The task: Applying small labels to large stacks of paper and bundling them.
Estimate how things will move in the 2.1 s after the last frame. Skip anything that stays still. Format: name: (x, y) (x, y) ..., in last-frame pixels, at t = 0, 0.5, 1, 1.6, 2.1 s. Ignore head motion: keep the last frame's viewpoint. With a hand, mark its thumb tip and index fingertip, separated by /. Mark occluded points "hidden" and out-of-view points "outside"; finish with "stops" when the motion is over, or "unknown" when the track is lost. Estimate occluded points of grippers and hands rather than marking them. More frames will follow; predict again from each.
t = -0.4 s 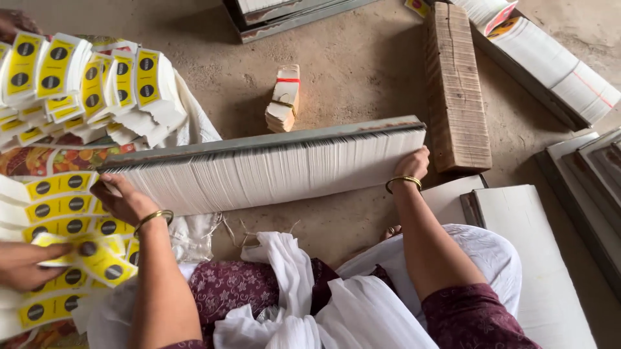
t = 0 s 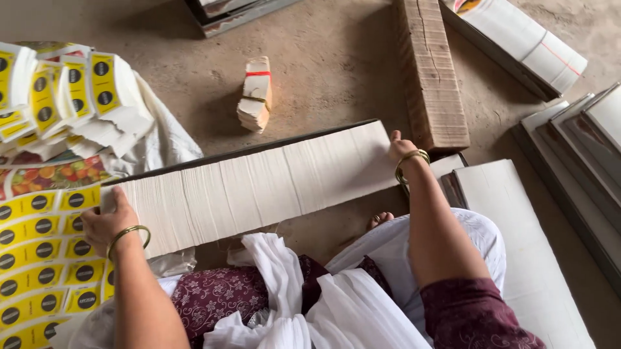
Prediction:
long metal tray with a stack of white paper: (250, 189) (253, 192) (248, 190) (242, 192) (257, 200)
left hand: (119, 189)/(97, 211) (356, 139)/(358, 131) (358, 127)/(360, 129) (360, 127)/(359, 130) (278, 96)/(252, 59)
right hand: (395, 132)/(398, 150) (390, 144)/(384, 144) (385, 147)/(391, 145) (383, 148)/(382, 150) (385, 151)/(386, 155)

